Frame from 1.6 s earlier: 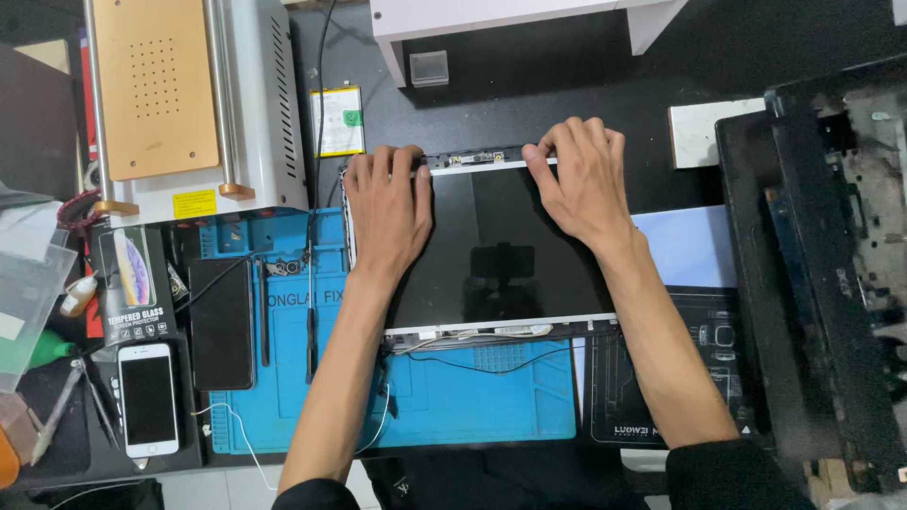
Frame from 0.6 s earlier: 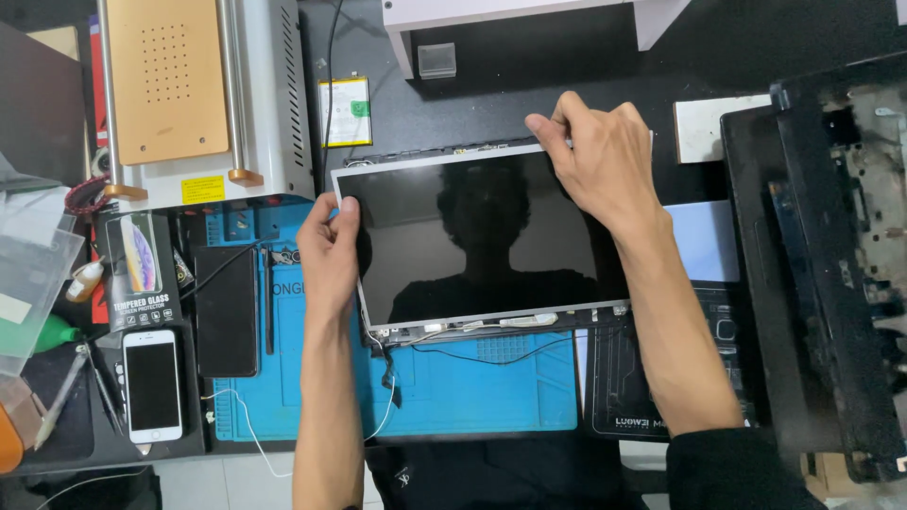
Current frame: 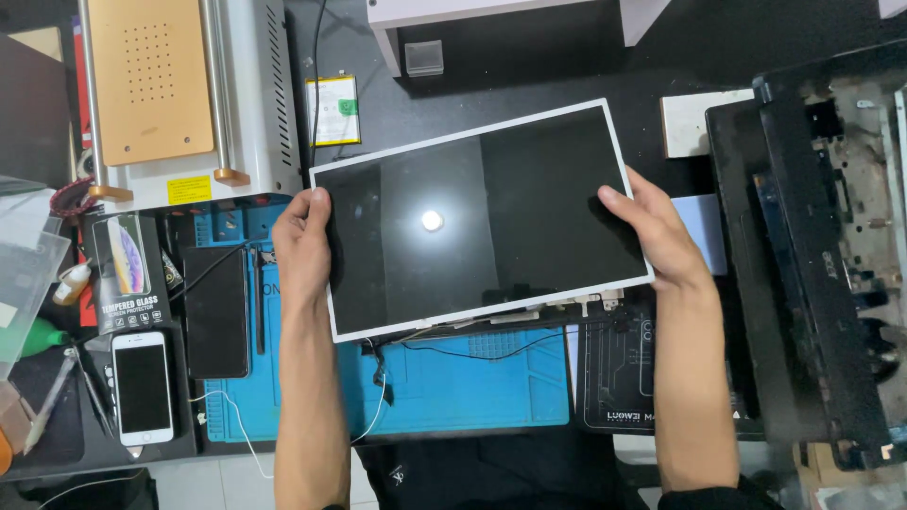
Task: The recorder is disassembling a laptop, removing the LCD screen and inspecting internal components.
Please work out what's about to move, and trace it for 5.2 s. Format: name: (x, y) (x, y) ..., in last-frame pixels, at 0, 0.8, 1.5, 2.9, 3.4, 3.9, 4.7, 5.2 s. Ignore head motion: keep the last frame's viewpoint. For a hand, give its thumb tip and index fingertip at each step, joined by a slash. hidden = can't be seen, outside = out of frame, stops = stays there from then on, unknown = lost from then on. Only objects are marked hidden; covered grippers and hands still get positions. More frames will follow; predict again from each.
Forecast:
laptop LCD panel: (482, 220) (455, 177) (590, 265) (754, 233) (855, 225) (864, 241) (863, 199) (863, 199)
black laptop lid cover with foil lining: (517, 316) (517, 316) (517, 316) (517, 316) (517, 316) (517, 316) (517, 316) (545, 192)
left hand: (319, 191)/(337, 195) (313, 267)/(307, 218) (582, 471)/(617, 430) outside outside outside outside (425, 164)/(425, 166)
right hand: (603, 194)/(587, 166) (594, 202)/(601, 155) (583, 226)/(571, 189) outside outside outside outside (579, 222)/(580, 188)

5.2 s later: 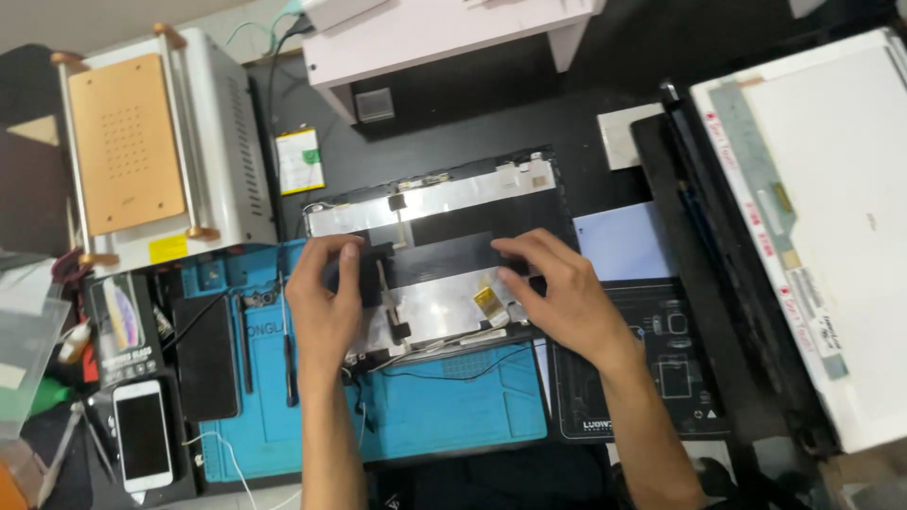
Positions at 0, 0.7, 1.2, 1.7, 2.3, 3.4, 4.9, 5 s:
black laptop lid cover with foil lining: (439, 261) (468, 273) (464, 274) (455, 271) stops
white antenna wire: (241, 475) (241, 475) (241, 475) (241, 475) (241, 475) outside (210, 509) (208, 508)
left hand: (350, 245)/(353, 246) (307, 282)/(298, 262) (314, 282)/(304, 262) (322, 293)/(314, 262) (376, 333)/(344, 292) (353, 407)/(344, 416) (333, 387)/(329, 394) (330, 387)/(327, 391)
right hand: (500, 274)/(496, 243) (535, 221)/(549, 178) (549, 218)/(555, 179) (497, 261)/(515, 197) (427, 346)/(411, 286) (371, 389)/(348, 373) (363, 397)/(328, 367) (361, 396)/(329, 367)

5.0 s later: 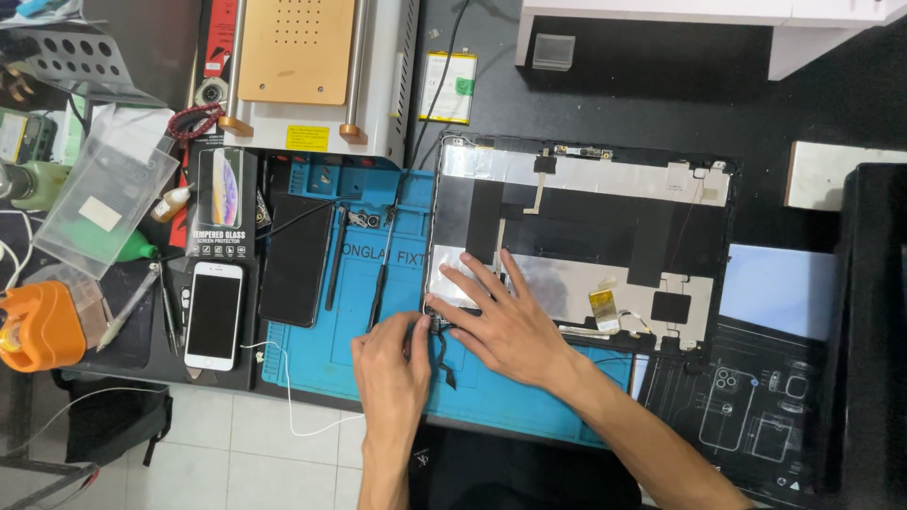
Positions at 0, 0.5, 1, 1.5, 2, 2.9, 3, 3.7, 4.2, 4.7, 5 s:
white antenna wire: (333, 426) (333, 424) (338, 421) (342, 418) (342, 420) (348, 411) (349, 410) (347, 408) (346, 408) (345, 410) (343, 418)
left hand: (427, 322)/(421, 324) (429, 322)/(426, 319) (424, 308)/(420, 308) (440, 277)/(436, 274) (436, 258)/(431, 253) (442, 227)/(439, 224) (444, 226)/(442, 221) (439, 205)/(437, 204) (443, 195)/(439, 192) (447, 184)/(443, 184) (437, 173)/(431, 172)
right hand: (451, 339)/(429, 300) (452, 338)/(430, 297) (453, 335)/(439, 284) (464, 291)/(448, 250) (457, 283)/(446, 244) (455, 275)/(452, 220) (456, 275)/(455, 219) (453, 274)/(456, 215) stops

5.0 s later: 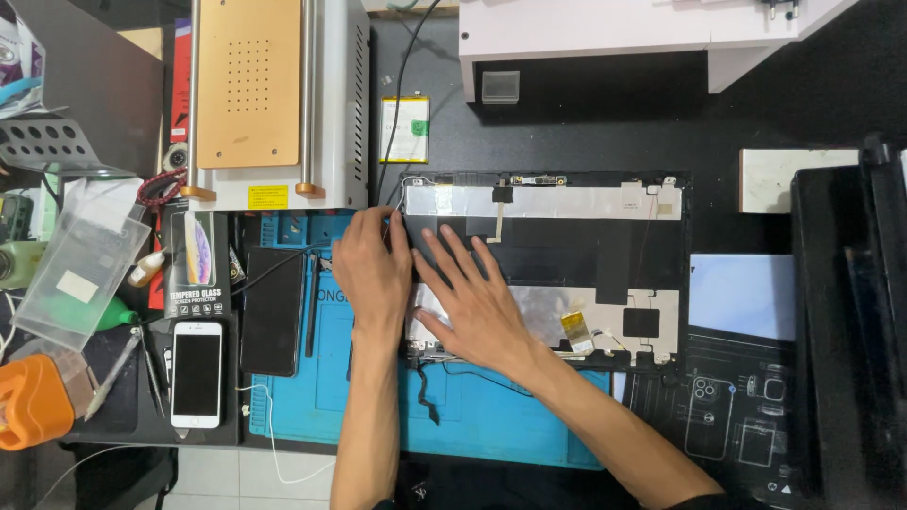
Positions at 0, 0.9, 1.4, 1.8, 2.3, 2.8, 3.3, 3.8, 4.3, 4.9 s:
white antenna wire: (312, 475) (314, 470) (315, 470) (311, 478) (313, 474) (352, 304) (486, 335) (523, 324) (592, 263) (620, 255)
left hand: (397, 216)/(391, 216) (401, 186)/(396, 187) (403, 174)/(397, 178) (424, 172)/(419, 171) (405, 206)/(400, 218) (329, 326)/(327, 333) (496, 409)/(490, 401) (449, 252)/(448, 218) (444, 200)/(450, 179) (431, 217)/(429, 200)
right hand: (417, 316)/(418, 254) (419, 315)/(419, 257) (421, 313)/(421, 255) (422, 312)/(423, 257) (419, 309)/(421, 248) (423, 309)/(424, 248) (485, 246)/(457, 259) (485, 256)/(475, 256) (602, 260)/(590, 271) (625, 292)/(612, 285)

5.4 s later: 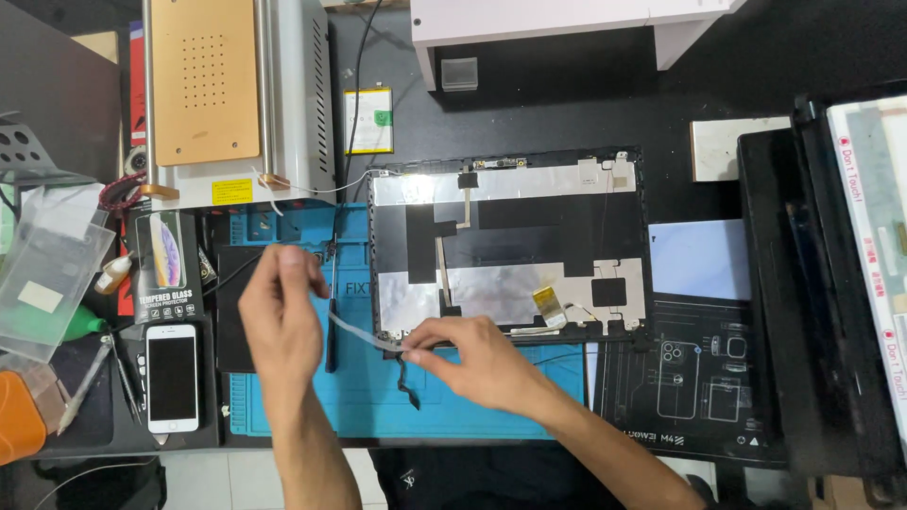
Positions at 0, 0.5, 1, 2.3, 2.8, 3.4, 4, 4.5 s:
black laptop lid cover with foil lining: (507, 251) (507, 251) (501, 241) (510, 248) (510, 248) (509, 245) (510, 244) (526, 244)
white antenna wire: (340, 323) (224, 275) (275, 297) stops
black antenna wire: (556, 357) (556, 357) (556, 357) (612, 339) (628, 340) (638, 318) (652, 299) (661, 309)
left hand: (295, 253)/(316, 279) (325, 309)/(227, 287) (449, 296)/(431, 249) (606, 363)/(603, 331) (621, 346)/(612, 336) (629, 324)/(631, 313) (652, 306)/(654, 300) (644, 309)/(643, 303)
right hand: (413, 358)/(407, 346) (554, 307)/(551, 286) (619, 285)/(626, 245) (628, 341)/(633, 303) (629, 342)/(649, 292) (630, 337)/(653, 289) (632, 338)/(662, 283) (643, 306)/(661, 273)

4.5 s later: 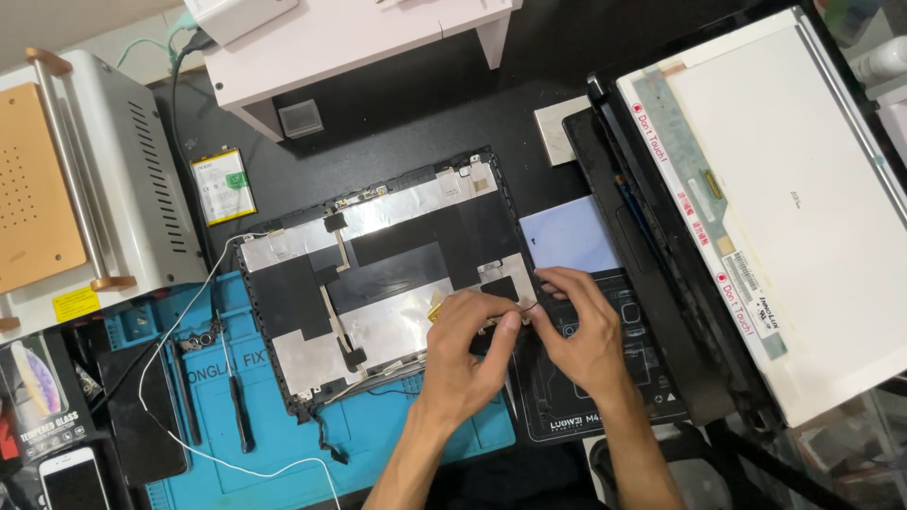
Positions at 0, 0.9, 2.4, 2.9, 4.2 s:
black antenna wire: (524, 312) (515, 238) (482, 184) (457, 144) (510, 304)
left hand: (512, 315)/(511, 310) (521, 228)/(507, 239) (492, 182)/(486, 186) (442, 144)/(448, 156) (515, 451)/(505, 411)
right hand: (531, 307)/(536, 273) (519, 286)/(516, 268) (501, 218)/(500, 187) (499, 217)/(500, 182) (493, 223)/(496, 194)

